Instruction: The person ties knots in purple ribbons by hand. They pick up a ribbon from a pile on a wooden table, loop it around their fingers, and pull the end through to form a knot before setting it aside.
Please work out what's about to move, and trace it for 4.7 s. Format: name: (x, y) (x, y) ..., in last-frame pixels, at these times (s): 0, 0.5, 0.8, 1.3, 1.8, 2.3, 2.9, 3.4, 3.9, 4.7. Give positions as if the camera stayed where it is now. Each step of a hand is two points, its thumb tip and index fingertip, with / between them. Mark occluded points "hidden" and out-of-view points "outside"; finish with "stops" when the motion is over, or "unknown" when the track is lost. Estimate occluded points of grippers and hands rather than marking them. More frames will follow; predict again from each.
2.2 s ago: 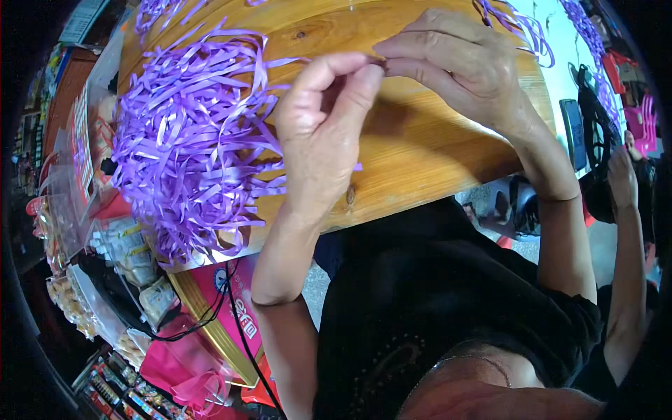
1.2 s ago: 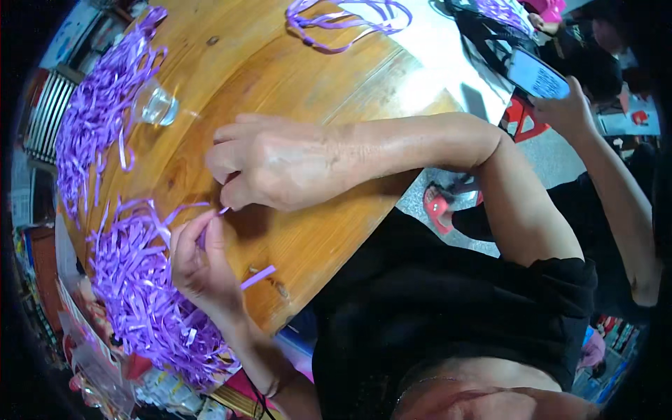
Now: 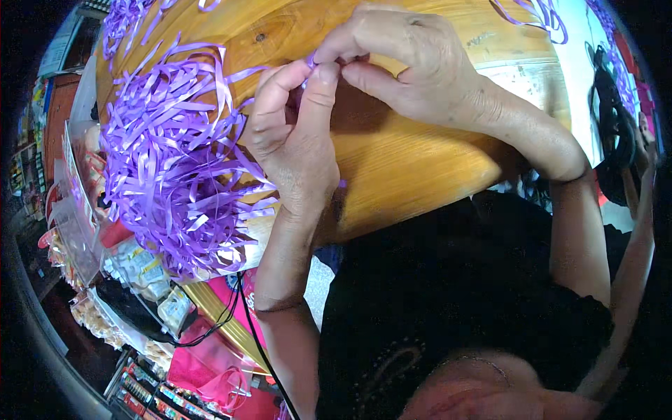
purple satin ribbon: (311, 63) (325, 78) (333, 83) (308, 72) (307, 69) (297, 68) (309, 67) (321, 67) (320, 67) (320, 73)
left hand: (322, 71)/(315, 62) (324, 76)/(323, 69) (336, 79)/(334, 70) (318, 77)/(308, 72) (309, 80)/(300, 69) (290, 85)/(291, 65) (311, 81)/(305, 65) (321, 86)/(310, 66) (313, 81)/(300, 65) (303, 87)/(296, 81)
right hand: (330, 73)/(307, 52) (346, 80)/(322, 69) (355, 75)/(342, 65) (329, 91)/(329, 67) (318, 66)/(322, 77) (321, 67)/(306, 63) (332, 73)/(331, 64) (341, 64)/(341, 55) (335, 63)/(315, 43) (344, 75)/(325, 50)

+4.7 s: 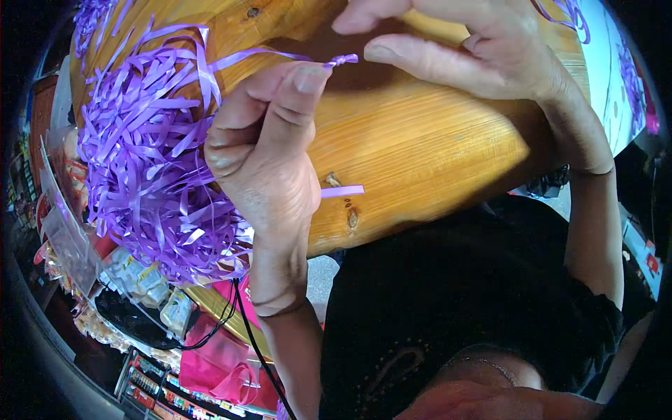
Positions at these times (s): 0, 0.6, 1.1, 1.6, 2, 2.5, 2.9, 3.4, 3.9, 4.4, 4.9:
purple satin ribbon: (340, 61) (303, 60) (353, 136) (348, 27) (335, 32) (310, 33) (382, 35) (372, 32) (369, 45) (367, 45) (358, 10)
left hand: (316, 79)/(307, 71) (284, 79)/(271, 80) (261, 157)/(263, 134) (89, 209)/(92, 193) (290, 51)/(251, 17) (287, 43)/(270, 23) (357, 42)/(361, 30) (344, 51)/(338, 29) (341, 43)/(335, 27) (340, 43)/(336, 31) (362, 37)/(347, 15)
right hand: (375, 68)/(353, 33) (371, 45)/(374, 31) (352, 200)/(295, 140) outside (413, 79)/(376, 50) (415, 31)/(394, 16) (415, 45)/(400, 17) (416, 37)/(383, 1) (410, 60)/(403, 46) (421, 54)/(394, 47) (407, 42)/(363, 7)

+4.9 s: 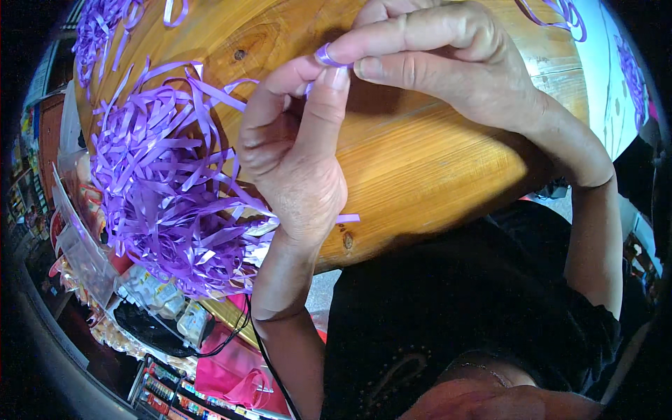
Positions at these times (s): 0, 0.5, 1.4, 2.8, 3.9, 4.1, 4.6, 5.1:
purple satin ribbon: (328, 58) (343, 66) (359, 87) (342, 74) (352, 70) (349, 67) (345, 69) (354, 73)
left hand: (336, 83)/(318, 63) (350, 91)/(337, 73) (359, 94)/(347, 80) (340, 87)/(331, 76) (354, 93)/(335, 73) (350, 90)/(333, 72) (355, 91)/(338, 78) (345, 95)/(344, 67)
right hand: (379, 82)/(328, 59) (372, 80)/(350, 54) (385, 85)/(371, 61) (372, 87)/(347, 51) (385, 73)/(365, 62) (383, 73)/(352, 45) (376, 72)/(349, 33) (378, 68)/(361, 56)

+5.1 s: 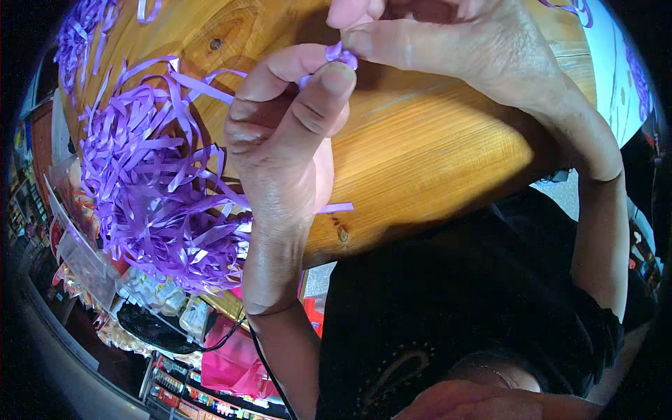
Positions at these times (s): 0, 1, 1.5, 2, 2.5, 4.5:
purple satin ribbon: (340, 56) (345, 69) (348, 71) (352, 61) (348, 64) (290, 75)
left hand: (329, 82)/(327, 49) (351, 99)/(332, 60) (360, 92)/(342, 57) (346, 86)/(329, 55) (334, 92)/(316, 65) (272, 143)/(262, 122)
right hand: (369, 49)/(348, 36) (393, 63)/(388, 42) (411, 48)/(416, 60) (411, 47)/(416, 53) (403, 43)/(403, 43) unknown

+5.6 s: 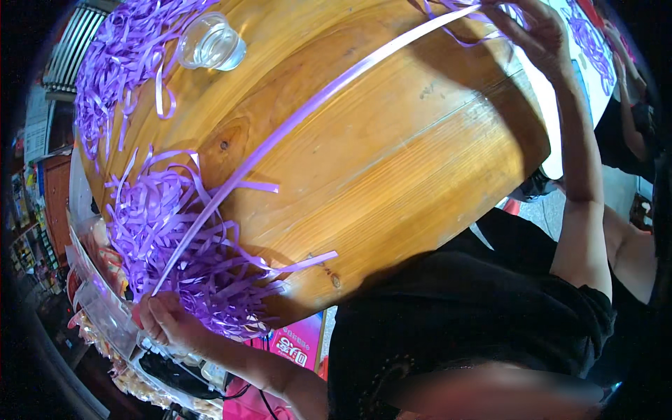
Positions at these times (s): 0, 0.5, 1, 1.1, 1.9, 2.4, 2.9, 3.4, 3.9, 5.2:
purple satin ribbon: (304, 111) (239, 150) (303, 195) (316, 197) (297, 226) (298, 227) (305, 220) (308, 229) (313, 224) (318, 221)
left hand: (151, 299)/(146, 292) (131, 307)/(130, 293) (197, 224)/(204, 213) (218, 224)/(215, 209) (263, 209)/(264, 191) (272, 211)/(265, 193) (288, 206)/(264, 188) (286, 213)/(268, 195) (286, 206)/(280, 191) (285, 213)/(281, 196)
right hand: (491, 10)/(490, 3) outside unknown

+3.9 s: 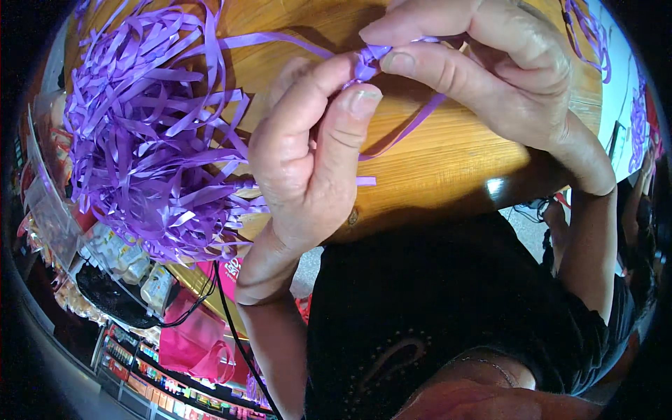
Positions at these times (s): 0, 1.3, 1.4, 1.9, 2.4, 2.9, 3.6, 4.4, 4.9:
purple satin ribbon: (404, 131) (405, 131) (406, 128) (406, 126) (405, 126) (401, 124) (398, 129) (393, 97) (401, 115)
left hand: (358, 89)/(354, 67) (350, 100)/(352, 74) (352, 96)/(350, 73) (358, 93)/(351, 67) (371, 101)/(366, 78) (381, 102)/(372, 88) (374, 110)/(376, 86) (391, 118)/(379, 85) (411, 132)/(392, 102)
right hand: (395, 79)/(370, 45) (398, 91)/(366, 63) (404, 91)/(377, 62) (402, 90)/(372, 59) (410, 100)/(394, 74) (417, 81)/(411, 54) (410, 93)/(405, 71) (414, 92)/(392, 68) (424, 124)/(413, 98)

